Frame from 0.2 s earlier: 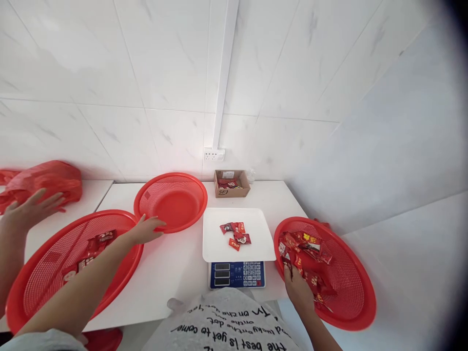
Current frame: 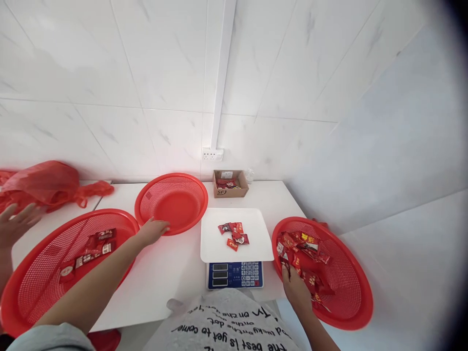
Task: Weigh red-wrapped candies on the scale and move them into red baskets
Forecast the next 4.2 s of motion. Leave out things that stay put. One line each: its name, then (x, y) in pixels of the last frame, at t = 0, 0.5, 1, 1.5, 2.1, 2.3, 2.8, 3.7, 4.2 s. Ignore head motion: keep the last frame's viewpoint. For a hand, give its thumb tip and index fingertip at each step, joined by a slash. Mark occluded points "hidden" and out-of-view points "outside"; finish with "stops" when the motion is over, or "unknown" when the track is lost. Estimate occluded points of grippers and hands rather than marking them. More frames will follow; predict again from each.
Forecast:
small red plastic basket: (172, 204) (170, 197) stops
small dark maroon candy: (224, 228) (224, 228) (226, 227) (174, 210) stops
small orange-red candy: (233, 244) (233, 244) (233, 244) (233, 244) (199, 211) (188, 195) stops
bunch of red-wrapped candies: (239, 233) (239, 233) (239, 233) (239, 233) (239, 233) (239, 233) (232, 227) (185, 204) (185, 204)
left hand: (170, 228)/(172, 230) (183, 222)/(183, 220) (224, 230)/(230, 228) (220, 226)/(222, 220) (205, 215)/(207, 212) (227, 223)/(227, 214) (239, 230)/(239, 229) (196, 216)/(191, 209) (266, 252)/(266, 257)

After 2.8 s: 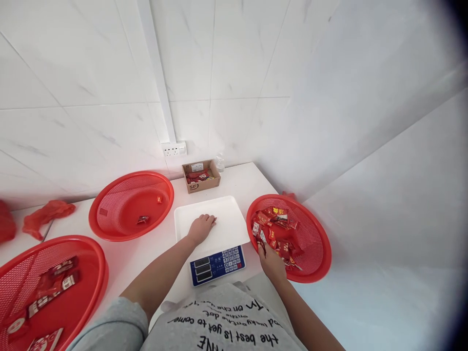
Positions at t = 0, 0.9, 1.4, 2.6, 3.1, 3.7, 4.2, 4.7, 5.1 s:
bunch of red-wrapped candies: (209, 220) (154, 211) stops
dark red candy with white emblem: hidden hidden (234, 238) (213, 225) stops
left hand: (214, 223)/(214, 222) (167, 220)/(161, 214) (237, 240)/(240, 244) (231, 237)/(226, 242) (237, 234)/(232, 239) (237, 236)/(232, 240) (237, 238)/(233, 242) (237, 240)/(233, 243) (236, 242)/(232, 245)
right hand: (260, 245)/(260, 244) (264, 236)/(262, 238) (237, 239)/(232, 231) (267, 226)/(261, 210) (283, 217)/(279, 209) (281, 219)/(279, 212) (284, 221)/(281, 220) (272, 230)/(270, 220) (280, 232)/(274, 224)

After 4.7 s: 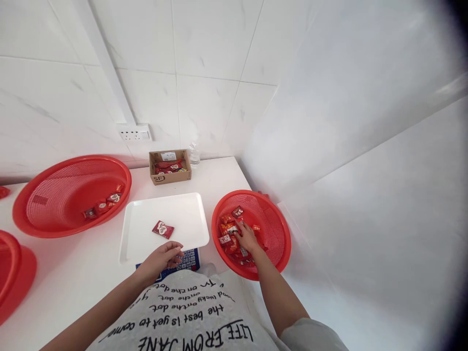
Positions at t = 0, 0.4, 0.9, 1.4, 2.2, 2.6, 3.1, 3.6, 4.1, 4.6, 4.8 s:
dark red candy with gold lettering: hidden hidden (178, 265) (167, 265) (155, 247) (155, 236) (150, 227) stops
red candy with black-and-white character: hidden (242, 231) (232, 213) (166, 245) (186, 246) (187, 250) (188, 250) (176, 241) (179, 229) (174, 229) (174, 229)
left hand: (184, 247)/(183, 248) (181, 249)/(181, 251) (184, 250)/(188, 251) (164, 258)/(169, 257) (151, 248)/(148, 232) (163, 251)/(170, 241) (172, 240)/(176, 228) (170, 243)/(169, 242) (179, 248)/(184, 229) (174, 247)/(178, 230) (165, 256)/(170, 242)
right hand: (236, 232)/(237, 221) (243, 234)/(240, 225) (232, 220)/(234, 209) (181, 248)/(182, 244) (187, 247)/(190, 245) (187, 250)/(190, 247) (189, 249)/(191, 247) (185, 251)/(188, 247) (183, 252)/(186, 249) (303, 262)/(318, 240) (307, 264)/(326, 234)

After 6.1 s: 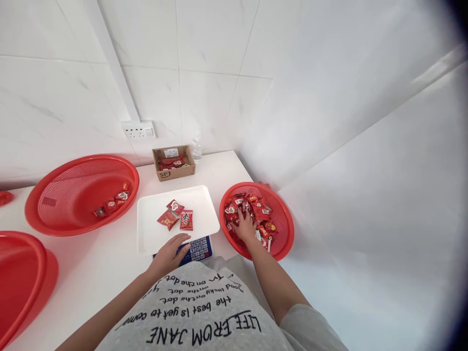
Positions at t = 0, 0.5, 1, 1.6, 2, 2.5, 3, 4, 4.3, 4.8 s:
red candy with black-and-white character: (186, 219) (186, 219) (186, 219) (186, 219) (186, 219) (186, 219) (186, 219) (184, 213) (186, 210) (194, 207)
small orange-red candy: hidden hidden (188, 241) (172, 240) (169, 233) (171, 232) (174, 229) hidden hidden (175, 232)
red candy with gold square label: hidden (246, 205) (199, 232) (194, 231) (196, 234) (196, 231) (195, 226) stops
left hand: (187, 245)/(190, 238) (182, 246)/(187, 240) (191, 244)/(192, 238) (175, 239)/(174, 243) (169, 243)/(171, 240) (173, 245)/(176, 241) (181, 247)/(185, 235) (188, 227)/(191, 218) (185, 227)/(187, 215) (174, 224)/(177, 213)
right hand: (232, 222)/(239, 209) (241, 209)/(242, 208) (195, 239)/(194, 234) (190, 237)/(190, 237) (192, 237)/(192, 238) (192, 237)/(193, 236) (195, 238)/(198, 229) (195, 239)/(196, 231) (197, 236)/(202, 228) (193, 238)/(198, 228)

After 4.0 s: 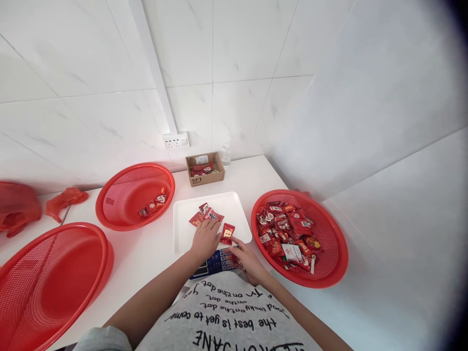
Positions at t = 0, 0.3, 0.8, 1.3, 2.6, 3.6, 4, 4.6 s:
dark red candy with gold lettering: (197, 219) (196, 223) (206, 224) stops
red candy with black-and-white character: (216, 218) (218, 215) (226, 213) stops
red candy with gold square label: (227, 233) (228, 235) (226, 234) (219, 229) stops
dark red candy with white emblem: (232, 257) (232, 256) (230, 259) (230, 256) (229, 256) (220, 254) stops
left hand: (220, 233)/(222, 224) (216, 232)/(218, 221) (206, 229)/(209, 218) (203, 232)/(204, 228) (230, 252)/(224, 247) (220, 252)/(218, 242) (220, 252)/(218, 244) (219, 255)/(218, 246)
right hand: (227, 246)/(228, 238) (229, 244)/(233, 235) (226, 245)/(229, 235) (223, 242)/(222, 234) (248, 238)/(241, 232) (295, 228)/(300, 221) (270, 258)/(291, 244) (281, 243)/(282, 238)

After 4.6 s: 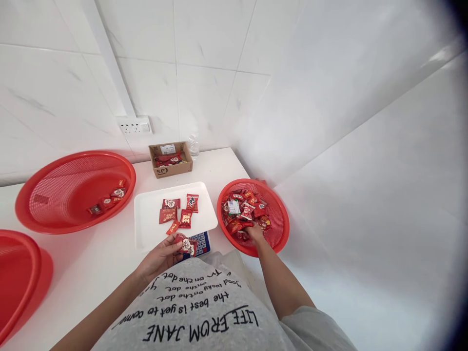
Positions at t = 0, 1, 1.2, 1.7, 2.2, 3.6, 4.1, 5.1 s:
right hand: (242, 225)/(243, 221) (254, 216)/(259, 208) (254, 213)/(257, 207) (253, 216)/(256, 211) (251, 228)/(255, 220) (248, 236)/(250, 230) (251, 230)/(252, 230) (250, 229)/(250, 229)

